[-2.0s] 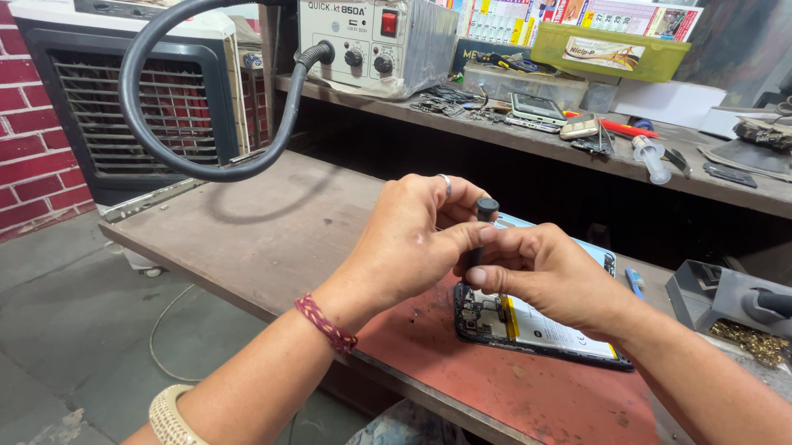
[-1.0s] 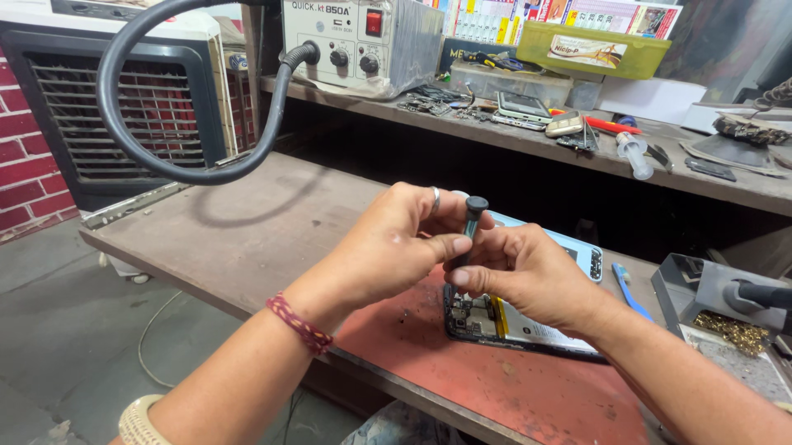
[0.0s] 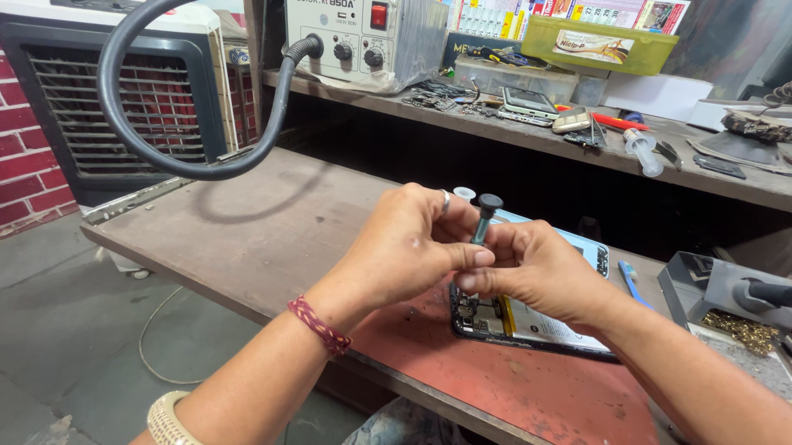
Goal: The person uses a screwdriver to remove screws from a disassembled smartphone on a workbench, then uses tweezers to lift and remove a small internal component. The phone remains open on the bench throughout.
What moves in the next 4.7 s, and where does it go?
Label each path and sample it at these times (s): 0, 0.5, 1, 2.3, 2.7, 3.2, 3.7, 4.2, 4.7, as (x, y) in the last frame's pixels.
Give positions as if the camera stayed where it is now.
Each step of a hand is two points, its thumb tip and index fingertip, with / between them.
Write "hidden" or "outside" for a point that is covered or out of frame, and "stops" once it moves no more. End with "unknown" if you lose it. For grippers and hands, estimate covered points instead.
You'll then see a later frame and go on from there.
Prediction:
left hand: (483, 257)/(473, 249) (485, 260)/(480, 249) (478, 255)/(497, 241) (477, 261)/(483, 232) (479, 261)/(487, 240) (481, 259)/(485, 235) (485, 258)/(480, 223) (487, 261)/(481, 203) (484, 248)/(488, 206)
right hand: (467, 285)/(465, 268) (459, 283)/(454, 271) (466, 282)/(458, 264) (459, 282)/(478, 279) (464, 284)/(458, 273) (466, 285)/(457, 272) (459, 287)/(463, 278) (465, 285)/(475, 277) (462, 281)/(462, 273)

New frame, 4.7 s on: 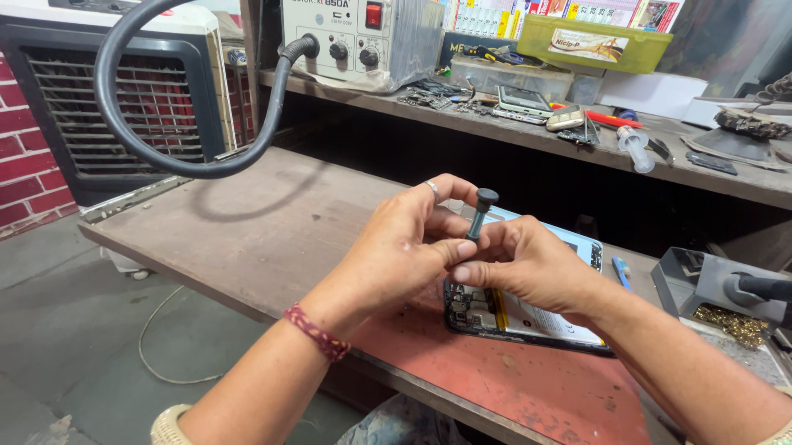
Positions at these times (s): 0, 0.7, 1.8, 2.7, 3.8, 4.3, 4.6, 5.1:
black and teal precision screwdriver: (473, 237) (468, 232) (472, 232) (487, 215) (488, 224) (489, 234) (499, 236) (499, 242)
left hand: (477, 243)/(481, 202) (478, 248)/(472, 182) (472, 241)/(480, 184) (424, 253)/(430, 245) (450, 240)/(452, 253) (454, 250)/(450, 269) (455, 310)/(472, 257) (452, 327)/(458, 263)
right hand: (457, 276)/(456, 268) (456, 277)/(452, 271) (459, 274)/(447, 266) (476, 235)/(464, 231) (455, 256)/(465, 248) (465, 258)/(471, 252) (476, 254)/(477, 255) (473, 260)/(478, 266)

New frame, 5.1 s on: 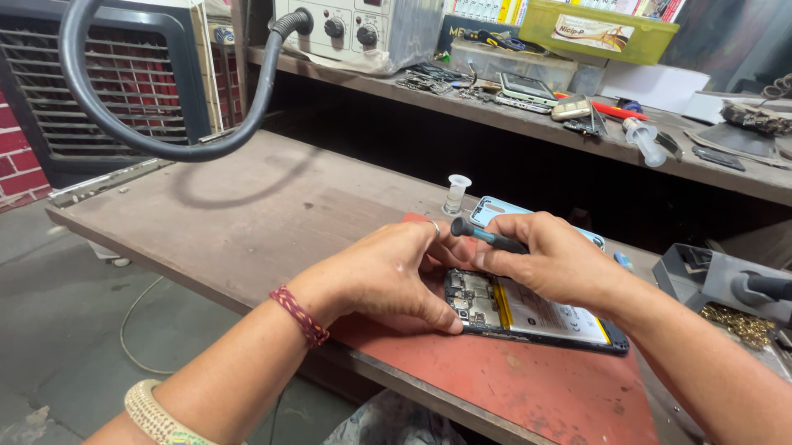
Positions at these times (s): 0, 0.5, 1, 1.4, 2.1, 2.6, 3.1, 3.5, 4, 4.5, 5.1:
left hand: (451, 331)/(458, 262) (452, 317)/(469, 237) (457, 265)/(463, 266) (454, 250)/(461, 246) (454, 255)/(464, 247) (455, 256)/(467, 248) (453, 258)/(465, 248) (452, 258)/(464, 248) (453, 258)/(460, 252) stops
right hand: (474, 259)/(478, 266) (483, 250)/(493, 239) (480, 245)/(493, 243) (482, 254)/(481, 240) (483, 254)/(480, 238) (480, 258)/(477, 238) (481, 263)/(474, 240) (486, 260)/(473, 237) (479, 253)/(477, 236) (473, 255)/(470, 236) (480, 264)/(467, 243)

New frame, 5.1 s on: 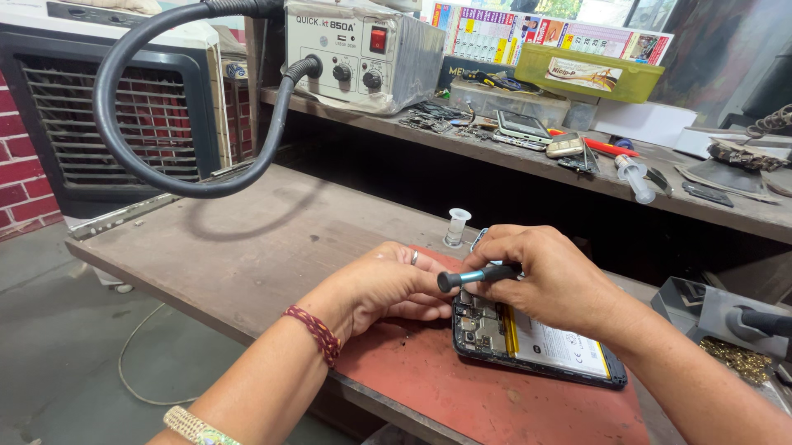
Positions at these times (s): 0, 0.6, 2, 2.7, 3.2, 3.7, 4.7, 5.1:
black and teal precision screwdriver: (490, 273) (519, 224) (473, 258) stops
opened smartphone with exposed battery: (535, 336) (533, 335) (533, 353) stops
left hand: (453, 287)/(457, 284) (449, 289)/(452, 286) (441, 300)/(451, 299) (444, 301)/(454, 299) (447, 301)/(458, 298) (448, 301)/(459, 298) (451, 297)/(456, 291) (452, 298)/(456, 290)
right hand: (479, 294)/(466, 272) (487, 230)/(492, 256) (457, 283)/(449, 273) stops

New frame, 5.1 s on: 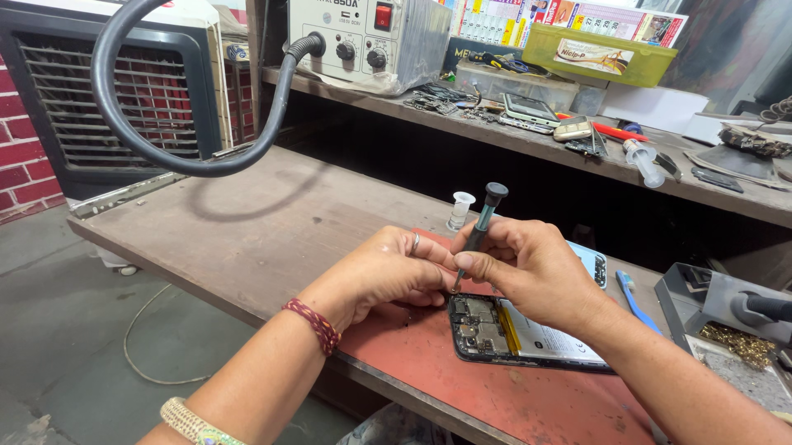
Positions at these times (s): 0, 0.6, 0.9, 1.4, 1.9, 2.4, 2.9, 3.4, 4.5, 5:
left hand: (453, 280)/(457, 272) (461, 276)/(461, 270) (459, 277)/(460, 269) (457, 280)/(459, 275) (457, 279)/(460, 274) (454, 280)/(455, 274) (479, 233)/(470, 213) (486, 220)/(475, 203) (470, 231)/(488, 217) (468, 246)/(485, 230)

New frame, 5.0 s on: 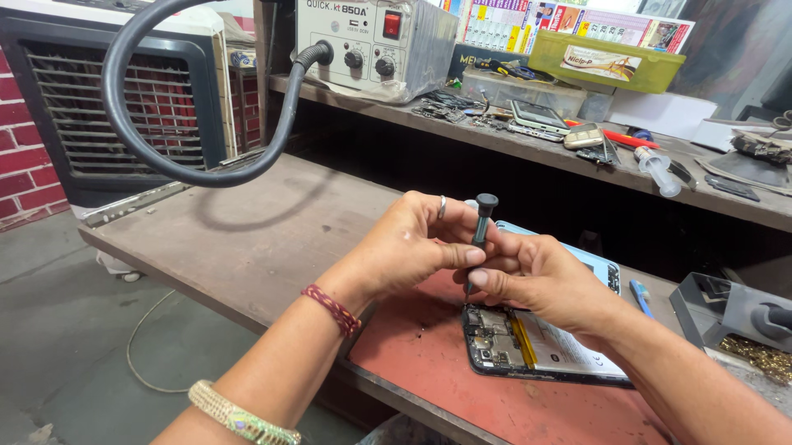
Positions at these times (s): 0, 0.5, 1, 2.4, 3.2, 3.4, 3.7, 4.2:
left hand: (480, 257)/(497, 241) (486, 256)/(493, 238) (484, 252)/(504, 237) (491, 251)/(502, 240) (491, 250)/(484, 238) (493, 245)/(499, 228) (488, 245)/(510, 210) (484, 245)/(499, 203)
right hand: (471, 279)/(455, 259) (473, 280)/(464, 265) (472, 276)/(465, 269) (474, 278)/(466, 254) (474, 274)/(464, 235) (471, 282)/(463, 268) (473, 283)/(466, 270) (475, 276)/(460, 261)

